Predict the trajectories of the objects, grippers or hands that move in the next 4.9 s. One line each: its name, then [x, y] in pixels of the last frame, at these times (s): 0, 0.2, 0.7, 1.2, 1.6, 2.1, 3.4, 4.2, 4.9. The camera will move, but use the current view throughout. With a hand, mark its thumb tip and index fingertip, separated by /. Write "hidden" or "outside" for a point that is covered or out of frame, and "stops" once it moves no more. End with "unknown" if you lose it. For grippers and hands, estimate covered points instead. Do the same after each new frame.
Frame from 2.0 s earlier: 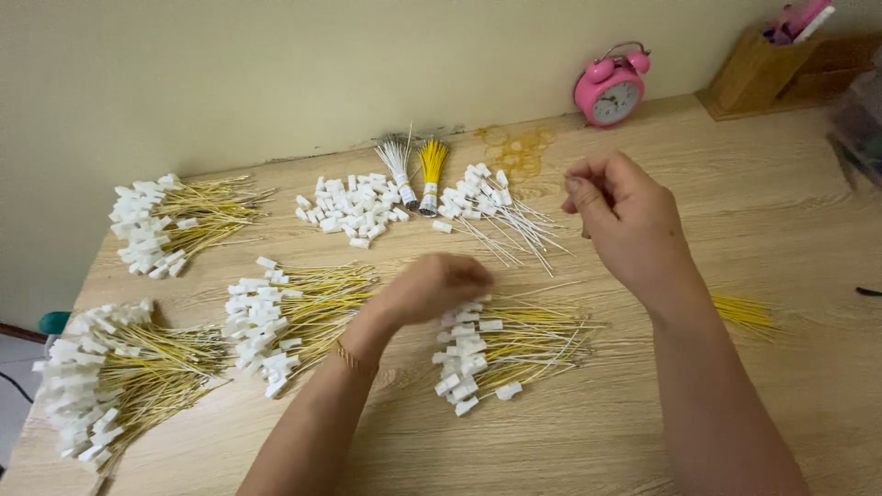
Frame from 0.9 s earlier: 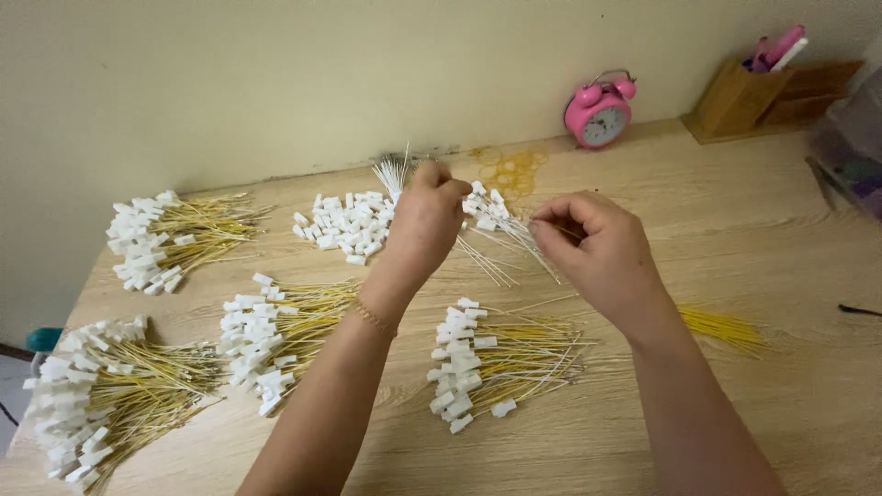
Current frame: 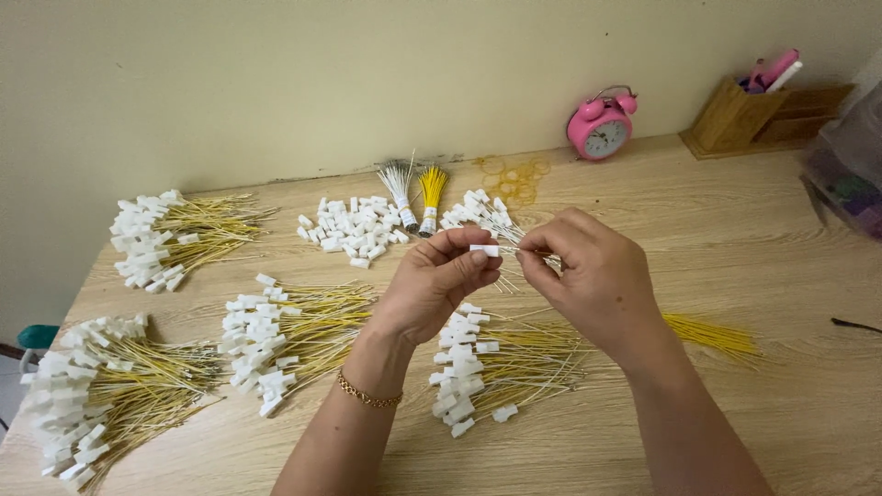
white connector with white wire: [485, 251] [485, 251] [485, 248] [489, 251] [499, 282] [516, 326] stops
single yellow wire: [524, 249] [523, 251] [536, 247] [524, 252] [524, 283] hidden hidden hidden hidden
small bunch of yellow wires: [700, 332] [700, 332] [700, 332] [700, 332] [700, 332] [700, 332] [695, 313] [753, 264] [461, 279]
left hand: [477, 253]/[486, 238] [477, 252]/[485, 237] [473, 246]/[483, 234] [485, 250]/[493, 240] [444, 240]/[448, 216] [447, 252]/[445, 243] [493, 232]/[491, 218] [493, 231]/[494, 219] [474, 223]/[480, 212]
right hand: [520, 254]/[529, 248] [519, 259]/[527, 251] [526, 250]/[529, 245] [513, 255]/[520, 251] [517, 283]/[525, 283] [668, 302]/[669, 284] [682, 321]/[688, 313] [736, 277]/[738, 275] [529, 257]/[525, 256]

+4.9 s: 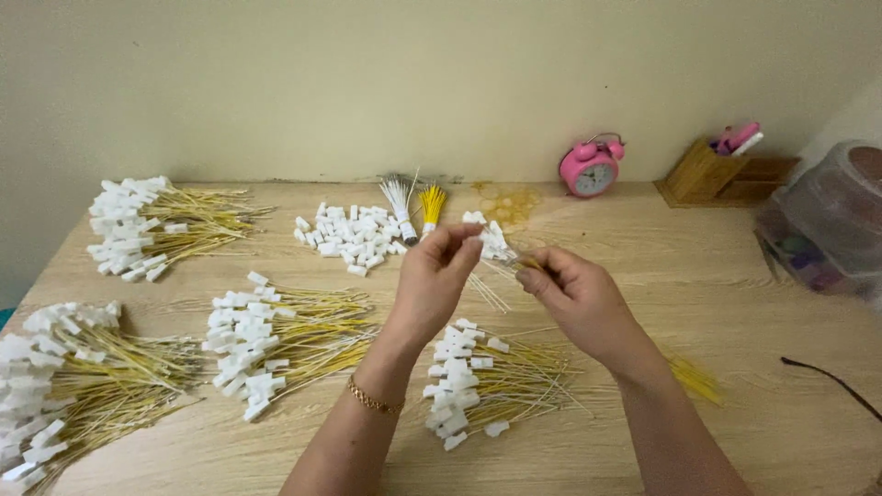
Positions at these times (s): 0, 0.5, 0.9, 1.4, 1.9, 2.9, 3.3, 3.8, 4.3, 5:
white connector with white wire: [475, 237] [504, 264] [503, 268] [502, 261] [502, 267] [498, 268] [501, 270] [486, 294] [500, 339] [500, 339]
small bunch of yellow wires: [532, 265] [554, 262] [561, 265] [578, 269] [585, 268] [585, 264] [573, 270] [605, 259] [698, 226] [666, 232]
left hand: [474, 237]/[480, 228] [505, 272]/[510, 267] [506, 271]/[510, 273] [494, 254]/[508, 255] [495, 252]/[511, 260] [489, 248]/[505, 263] [496, 255]/[502, 264] [488, 275]/[496, 284] [482, 259]/[478, 258] [499, 258]/[494, 251]
right hand: [523, 275]/[518, 274] [531, 275]/[529, 273] [529, 274]/[530, 266] [534, 271]/[537, 267] [536, 274]/[540, 269] [535, 272]/[551, 283] [524, 279]/[530, 281] [556, 255]/[548, 264] [607, 233]/[601, 230] [573, 252]/[569, 251]

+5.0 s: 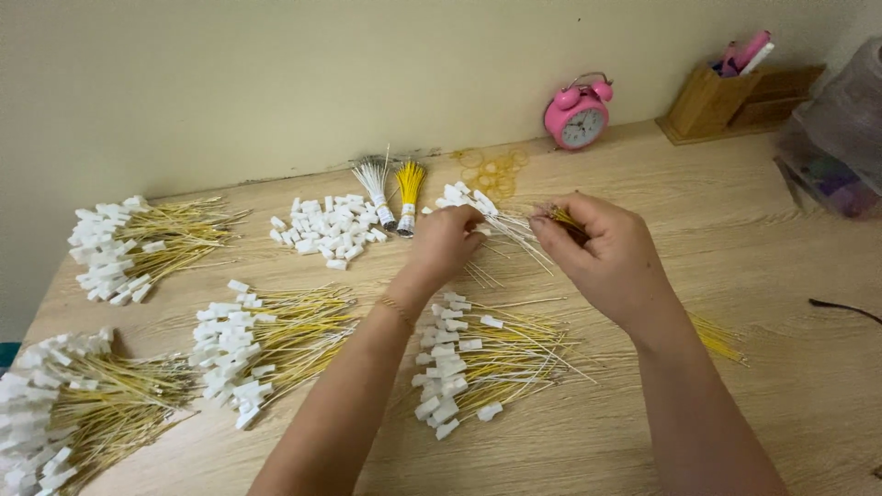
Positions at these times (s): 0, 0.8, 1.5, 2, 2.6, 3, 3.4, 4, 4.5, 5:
small bunch of yellow wires: [562, 218] [508, 255] [509, 249] [495, 257] [568, 198] [546, 211] [544, 213] [520, 237] [512, 240] [503, 241]
white connector with white wire: [471, 229] [455, 257] [464, 257] [467, 263] hidden hidden hidden hidden hidden hidden
white connector with white wire: hidden hidden hidden hidden hidden hidden [459, 209] [459, 248] stops
left hand: [481, 235]/[476, 228] [443, 255]/[454, 239] [450, 256]/[460, 244] [452, 262]/[457, 251] [447, 230]/[449, 220] [462, 216]/[470, 202] [470, 216]/[468, 201] [459, 247]/[469, 236] [454, 242]/[465, 231] [448, 239]/[463, 225]
right hand: [537, 225]/[536, 224] [489, 269]/[492, 259] [490, 259]/[497, 262] [479, 264]/[486, 261] [553, 205]/[564, 210] [529, 222]/[531, 221] [525, 220]/[531, 217] [495, 249]/[495, 247] [491, 245]/[505, 256] [489, 250]/[497, 248]

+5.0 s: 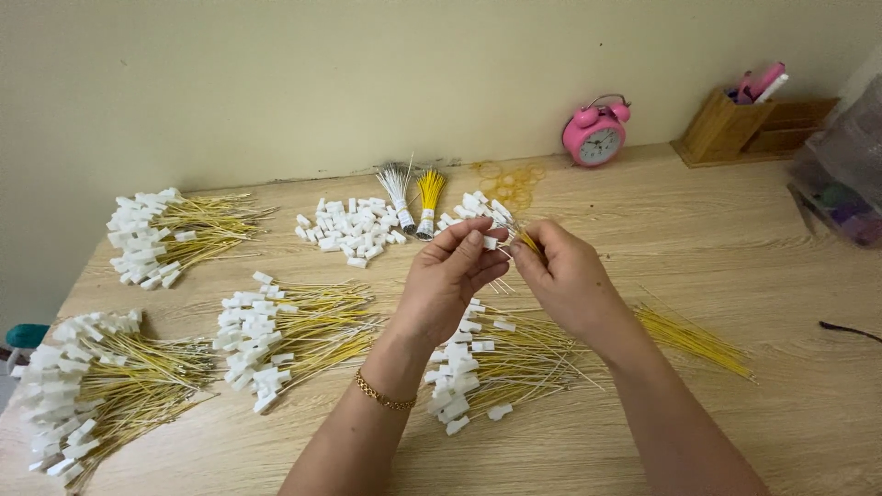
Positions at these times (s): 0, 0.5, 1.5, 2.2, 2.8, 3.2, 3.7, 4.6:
small bunch of yellow wires: [528, 240] [524, 249] [558, 219] [531, 248] [533, 245] [527, 247] [523, 248] [563, 218]
left hand: [475, 235]/[490, 223] [484, 243]/[495, 236] [467, 222]/[460, 222] [484, 254]/[490, 243] [469, 247]/[476, 243] [473, 254]/[482, 249] [480, 253]/[491, 248] [466, 214]/[474, 204]
right hand: [515, 247]/[521, 247] [509, 252]/[515, 254] [543, 229]/[547, 230] [507, 256]/[510, 256] [514, 253]/[512, 252] [506, 258]/[514, 259] [508, 256]/[518, 265] [545, 227]/[544, 227]

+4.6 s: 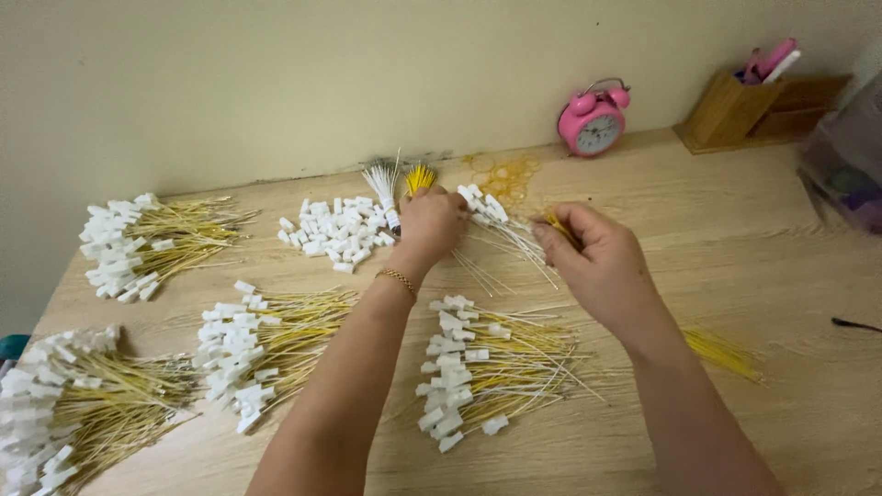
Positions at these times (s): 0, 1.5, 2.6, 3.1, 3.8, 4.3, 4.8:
small bunch of yellow wires: [557, 223] [512, 264] [573, 207] [543, 222] [554, 242] [521, 252] [514, 255]
white connector with white wire: hidden [467, 269] [471, 320] hidden hidden hidden hidden
white connector with white wire: hidden hidden hidden hidden [456, 240] [459, 250] [461, 261]
left hand: [457, 216]/[465, 206] [456, 256]/[475, 260] [476, 312]/[476, 311] [436, 225]/[446, 225] [455, 241]/[453, 231] [461, 258]/[469, 245] [460, 271]/[468, 250]
right hand: [537, 233]/[536, 233] [490, 275]/[495, 266] [561, 215]/[560, 229] [541, 237]/[542, 227] [527, 244]/[526, 239] [499, 262]/[503, 262] [497, 264]/[502, 262]

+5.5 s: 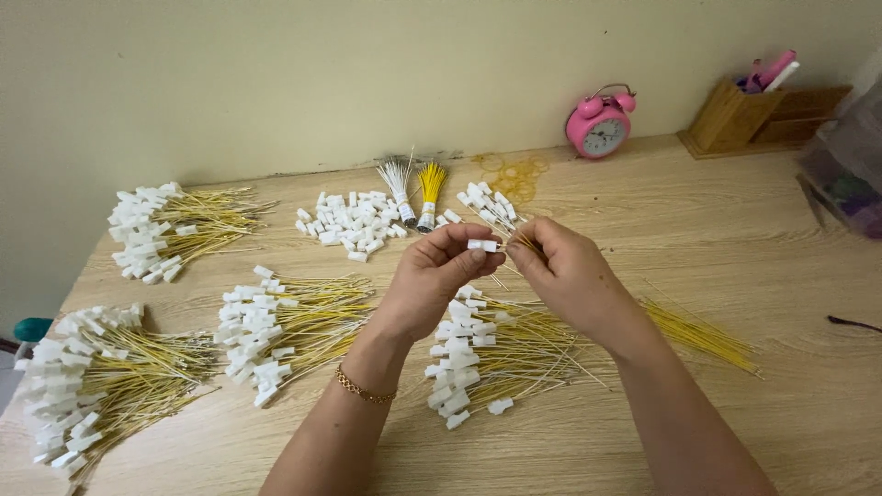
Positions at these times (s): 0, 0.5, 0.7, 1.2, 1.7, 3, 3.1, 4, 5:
small bunch of yellow wires: [525, 241] [507, 256] [509, 284] [531, 235] [537, 236] [522, 246] [508, 255] [522, 239] [521, 249]
white connector with white wire: [482, 245] [489, 262] [472, 290] hidden hidden hidden hidden hidden hidden
white connector with white wire: hidden hidden hidden hidden [471, 230] [497, 250] [481, 262] [471, 289] hidden
white connector with white wire: hidden hidden hidden hidden hidden [453, 215] [454, 214] [463, 205] [478, 252]
left hand: [480, 252]/[489, 235] [474, 246]/[487, 227] [443, 214]/[445, 199] [457, 232]/[457, 227] [469, 233]/[473, 222] [483, 242]/[492, 237] [476, 226]/[487, 216] [460, 208]/[467, 202] [459, 237]/[481, 241]
right hand: [511, 248]/[515, 257] [496, 267]/[507, 283] [498, 293]/[516, 303] [519, 239]/[525, 247] [518, 244]/[516, 242] [509, 251]/[517, 259] [501, 263]/[506, 266] [515, 245]/[514, 242] [504, 254]/[508, 251]

